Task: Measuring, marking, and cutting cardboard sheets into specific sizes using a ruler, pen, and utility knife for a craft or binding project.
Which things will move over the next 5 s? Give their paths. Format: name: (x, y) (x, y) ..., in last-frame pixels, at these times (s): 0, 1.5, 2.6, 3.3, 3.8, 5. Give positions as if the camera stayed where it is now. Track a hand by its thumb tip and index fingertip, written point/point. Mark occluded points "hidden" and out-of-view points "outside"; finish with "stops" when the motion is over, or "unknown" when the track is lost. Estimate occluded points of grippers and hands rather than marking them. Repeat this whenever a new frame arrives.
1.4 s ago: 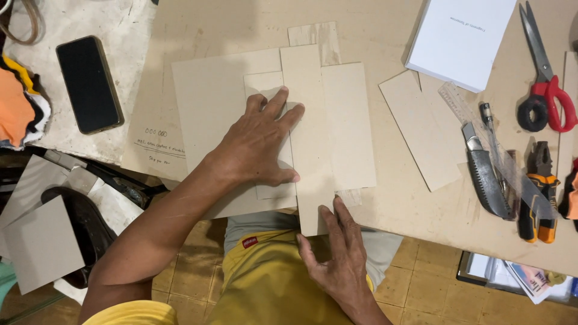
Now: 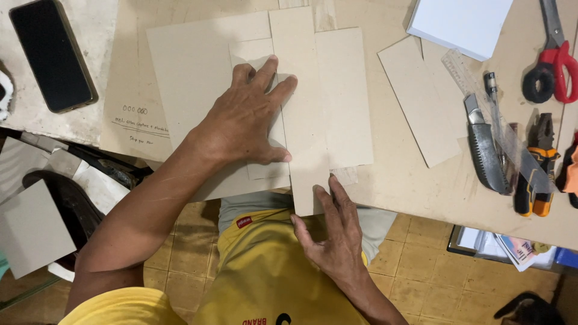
long narrow cardboard strip: (303, 110) (301, 111) (301, 114) (301, 110) (304, 124) (301, 116)
black utility knife: (485, 147) (485, 147) (485, 147) (485, 147) (485, 147) (336, 87)
left hand: (286, 165)/(293, 82) (287, 164)/(292, 83) (285, 164)/(291, 85) (306, 161)/(293, 88) (302, 160)/(304, 75) (301, 160)/(307, 73)
right hand: (295, 216)/(318, 188) (294, 217)/(318, 189) (293, 216)/(317, 190) (294, 215)/(317, 190) (390, 198)/(420, 175) (333, 110)/(349, 78)

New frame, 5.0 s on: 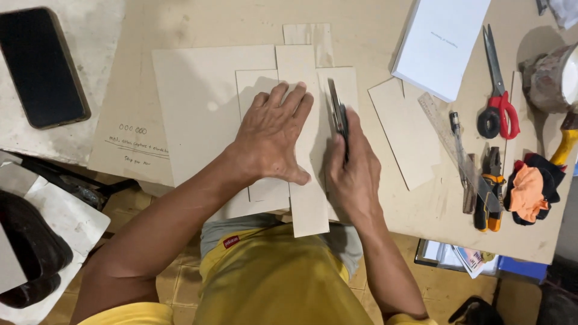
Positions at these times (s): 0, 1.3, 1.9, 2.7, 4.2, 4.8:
long narrow cardboard strip: (303, 140) (312, 133) (316, 135) (318, 130) (311, 137) (215, 156)
black utility knife: (340, 117) (319, 107) (350, 136) (400, 153) stops
left hand: (303, 181)/(309, 101) (304, 177)/(305, 113) (305, 179)/(306, 107) (303, 176)/(309, 101) (295, 187)/(315, 107) (225, 206)/(222, 123)
right hand: (336, 138)/(349, 110) (319, 122)/(328, 93) (344, 152)/(360, 126) (345, 168)/(348, 158) (351, 138)/(362, 125) (354, 137)/(355, 143)

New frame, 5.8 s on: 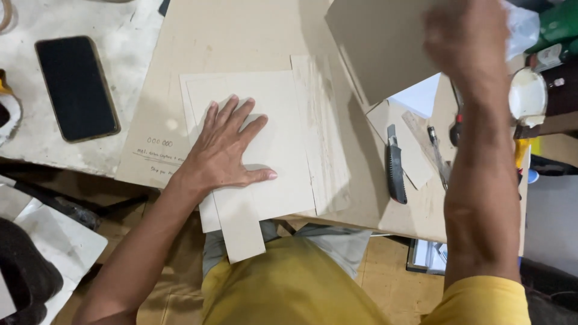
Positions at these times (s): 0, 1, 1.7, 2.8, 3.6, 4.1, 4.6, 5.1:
square cardboard sheet: (397, 36) outside outside (329, 107) (291, 158) (288, 142) (287, 146) (296, 147)
right hand: (449, 28)/(450, 39) outside (307, 22)/(311, 30) (367, 129)/(381, 131) (297, 241)/(289, 228) (314, 241)/(298, 208) (320, 239)/(299, 210) (323, 198)/(324, 175)

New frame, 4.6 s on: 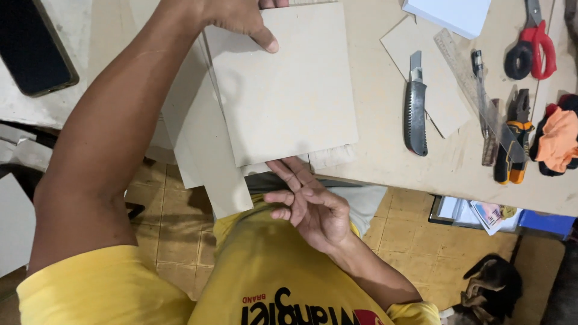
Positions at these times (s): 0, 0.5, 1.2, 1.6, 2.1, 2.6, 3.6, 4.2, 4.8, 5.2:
long narrow cardboard strip: (208, 125) (208, 125) (208, 125) (212, 123) (206, 117) (150, 125) (264, 80) stops
square cardboard sheet: (282, 83) (286, 83) (283, 88) (276, 86) (283, 84) (284, 88) (270, 83) (268, 78) stops
left hand: (277, 48)/(283, 11) (273, 49)/(280, 8) outside (239, 128)/(226, 85) (215, 198)/(199, 203) (171, 224)/(176, 221) (201, 63)/(193, 25) (204, 52)/(211, 20) (204, 50)/(211, 22) (206, 62)/(194, 34)
right hand: (303, 193)/(284, 159) (308, 146)/(307, 117) (285, 112)/(291, 69) (279, 114)/(286, 71) (285, 114)/(295, 70) (283, 114)/(294, 70) (295, 103)/(295, 64) (289, 99)/(290, 61) (288, 96)/(286, 59) (293, 103)/(293, 62)

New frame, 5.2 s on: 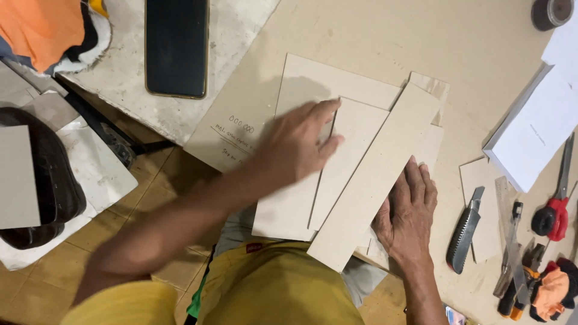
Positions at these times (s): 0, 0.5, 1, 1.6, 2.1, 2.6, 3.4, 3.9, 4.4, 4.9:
long narrow cardboard strip: (375, 177) (375, 177) (375, 177) (375, 177) (375, 177) (375, 177) (372, 193) (378, 194) (385, 190) (382, 188)
square cardboard sheet: (374, 172) (374, 169) (373, 174) (374, 167) (373, 171) (377, 175) (381, 178) (383, 180) stops
left hand: (335, 141)/(332, 112) (334, 145)/(323, 106) (332, 132)/(340, 105) (321, 188)/(343, 108) (322, 184)/(354, 127) (320, 192)/(350, 137) (325, 195)/(373, 139) (328, 199)/(383, 144) stops
right hand: (380, 197)/(394, 163) (380, 196)/(393, 163) (381, 197)/(393, 163) (381, 199)/(392, 163) (385, 194)/(398, 163) (353, 267)/(336, 267) (355, 265)/(344, 272) (358, 264)/(349, 262) stops

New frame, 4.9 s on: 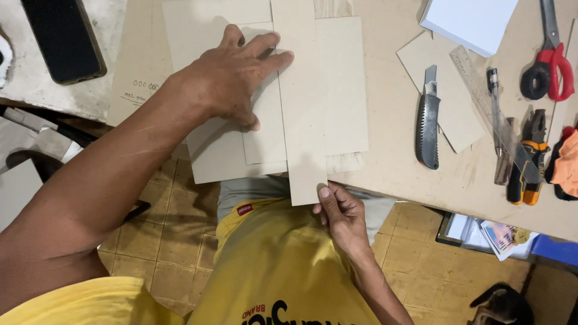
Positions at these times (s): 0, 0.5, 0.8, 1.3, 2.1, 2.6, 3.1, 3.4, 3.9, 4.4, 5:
right hand: (323, 190)/(314, 188) (325, 191)/(315, 183) (325, 191)/(315, 183) (322, 190)/(312, 192) (321, 191)/(311, 190) (322, 189)/(315, 203) (322, 192)/(313, 185) (322, 192)/(312, 192) (324, 191)/(313, 198) (322, 188)/(317, 208) (322, 192)/(312, 187)

